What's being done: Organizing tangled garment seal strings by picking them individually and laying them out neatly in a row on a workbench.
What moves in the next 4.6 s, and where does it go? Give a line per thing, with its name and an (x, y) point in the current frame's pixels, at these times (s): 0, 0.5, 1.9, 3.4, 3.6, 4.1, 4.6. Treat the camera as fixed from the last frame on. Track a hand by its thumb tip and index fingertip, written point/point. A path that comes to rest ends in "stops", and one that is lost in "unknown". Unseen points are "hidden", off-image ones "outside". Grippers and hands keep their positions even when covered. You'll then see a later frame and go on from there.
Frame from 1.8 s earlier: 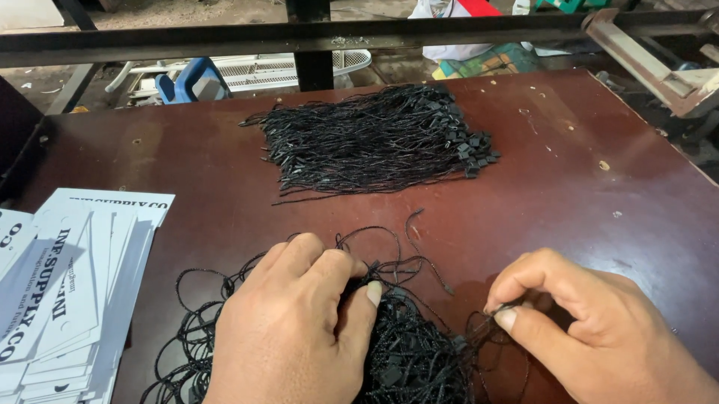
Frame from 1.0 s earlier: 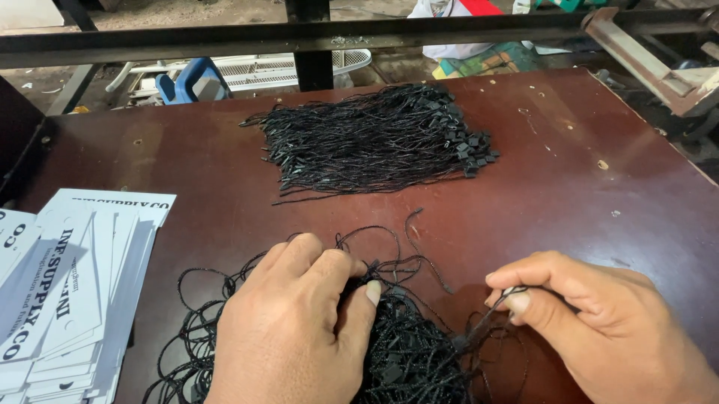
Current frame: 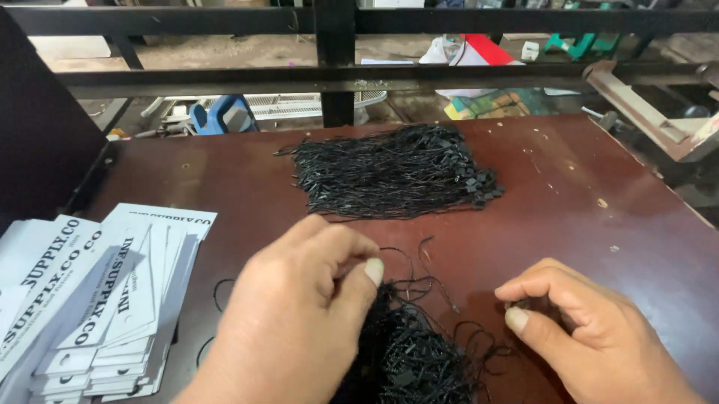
black seal string: (511, 304) (514, 303) (504, 287) (485, 274) (479, 254) (417, 244) (411, 261)
left hand: (372, 264)/(372, 269) (444, 326)/(464, 338) (490, 284)/(483, 289) (495, 289)/(481, 306) (454, 272)/(446, 295) (309, 240)/(311, 262) (296, 253)/(302, 270)
right hand: (517, 310)/(502, 303) (518, 304)/(507, 290) (486, 277)/(485, 275) (512, 242)/(502, 259) (557, 223)/(540, 219) (546, 243)/(535, 240) (536, 278)/(528, 284)

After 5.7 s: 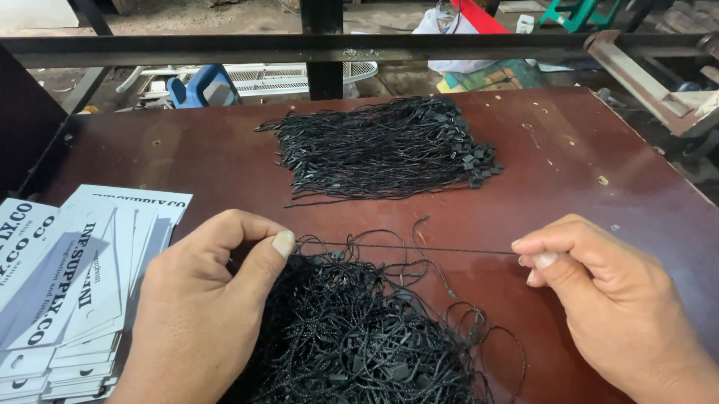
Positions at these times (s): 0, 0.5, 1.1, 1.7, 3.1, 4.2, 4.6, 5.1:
black seal string: (404, 248) (405, 247) (406, 245) (420, 246) (414, 248) (411, 221) (410, 222) (380, 112)
left hand: (279, 241)/(289, 257) (281, 241)/(291, 257) (281, 241)/(289, 258) (291, 246)/(291, 262) (282, 236)/(259, 278) (269, 223)/(268, 258) (272, 221)/(273, 246) (271, 121)/(272, 142)
right hand: (543, 260)/(520, 255) (550, 257)/(519, 252) (533, 266)/(522, 258) (548, 249)/(536, 247) (552, 249)/(533, 246) (554, 211)/(541, 212) (540, 213)/(528, 218) (480, 105)/(478, 113)

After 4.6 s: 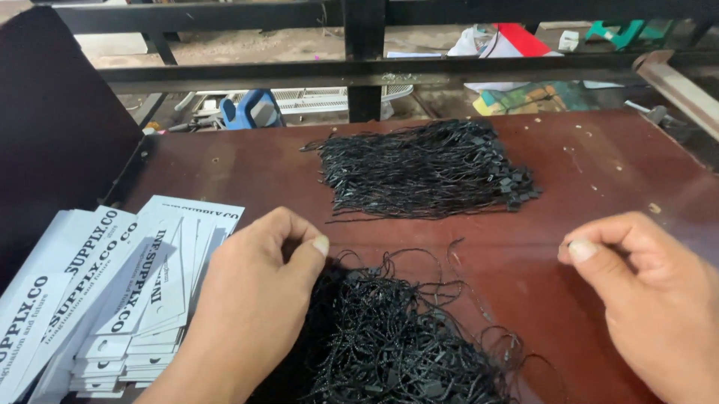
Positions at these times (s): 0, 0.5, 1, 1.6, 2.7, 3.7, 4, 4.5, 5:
black seal string: (445, 245) (418, 138) (417, 151) hidden hidden hidden hidden hidden hidden
black seal string: hidden hidden hidden hidden (502, 338) (530, 319) (567, 276) (553, 249) (581, 253)
left hand: (316, 238)/(315, 261) (317, 145)/(316, 164) (327, 158)/(332, 168) (400, 296)/(387, 284) (394, 313)/(382, 301) (452, 385)/(453, 331) (464, 376)/(466, 299) (508, 303)/(520, 328) (434, 336)/(470, 321)
right hand: (580, 242)/(567, 246) (518, 131)/(516, 139) (505, 141)/(498, 141) (487, 333)/(468, 307) (520, 331)/(504, 331) (581, 285)/(558, 266) (657, 192)/(641, 175) (655, 177)/(660, 168) outside

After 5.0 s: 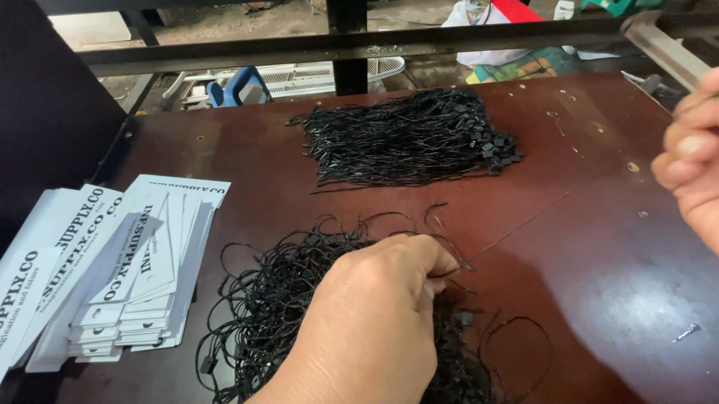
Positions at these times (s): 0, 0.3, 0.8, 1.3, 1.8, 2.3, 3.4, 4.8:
black seal string: (556, 203) (511, 206) (571, 178) (547, 189) (528, 198) (442, 216) (425, 186) hidden
left hand: (413, 286)/(449, 272) (547, 236)/(537, 217) (446, 268)/(448, 284) (392, 281)/(403, 266) (506, 178)/(498, 175) (318, 219)/(322, 244) (305, 185)/(296, 226) (295, 126)/(301, 122)
right hand: outside/(717, 79) (538, 159)/(541, 146) unknown

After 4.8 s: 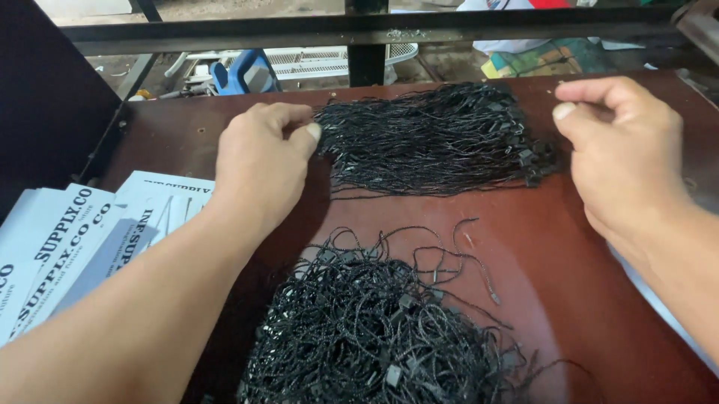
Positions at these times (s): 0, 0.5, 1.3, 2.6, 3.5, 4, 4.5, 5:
black seal string: hidden (469, 303) (499, 324) (534, 313) (529, 302) (552, 255) (539, 191) (477, 228)
left hand: (309, 128)/(315, 121) (427, 294)/(422, 276) (419, 292)/(415, 281) (536, 317)/(516, 340) (533, 283)/(515, 269) (593, 285)/(575, 287) (430, 252)/(422, 283) (328, 231)/(333, 269)
right hand: (560, 112)/(556, 94) (502, 307)/(480, 301) (512, 311)/(523, 329) (526, 302)/(535, 286) (523, 276)/(522, 280) (561, 190)/(578, 178) (714, 108)/(687, 104) (632, 223)/(615, 211)

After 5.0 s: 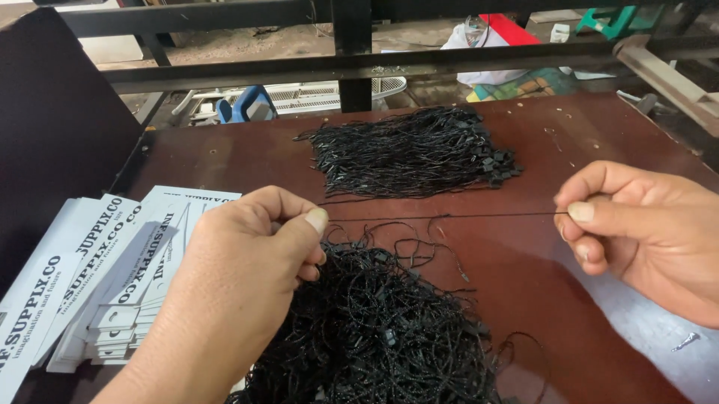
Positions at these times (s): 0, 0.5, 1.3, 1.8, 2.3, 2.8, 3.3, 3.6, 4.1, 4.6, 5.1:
black seal string: (443, 217) (427, 202) (415, 120) (411, 134) hidden hidden hidden hidden hidden hidden hidden
black seal string: hidden hidden hidden hidden hidden (455, 297) (468, 278) (480, 279) (483, 268) (472, 270) (479, 269)
left hand: (319, 215)/(323, 243) (311, 207)/(315, 228) (324, 134)/(329, 144) (327, 142)/(333, 150) (407, 261)/(396, 271) (396, 270)/(393, 272) (399, 269)/(395, 270) (404, 267)/(394, 258) (490, 277)/(485, 256) (459, 260)/(469, 272) (477, 232)/(489, 245)
right hand: (574, 212)/(561, 203) (543, 190)/(541, 193) (501, 111)/(500, 115) (496, 122)/(488, 121) (454, 289)/(443, 277) (462, 298)/(453, 299) (482, 270)/(481, 275) (494, 266)/(494, 263) (497, 256)/(499, 258) (493, 258)/(465, 219) (489, 253)/(488, 259)

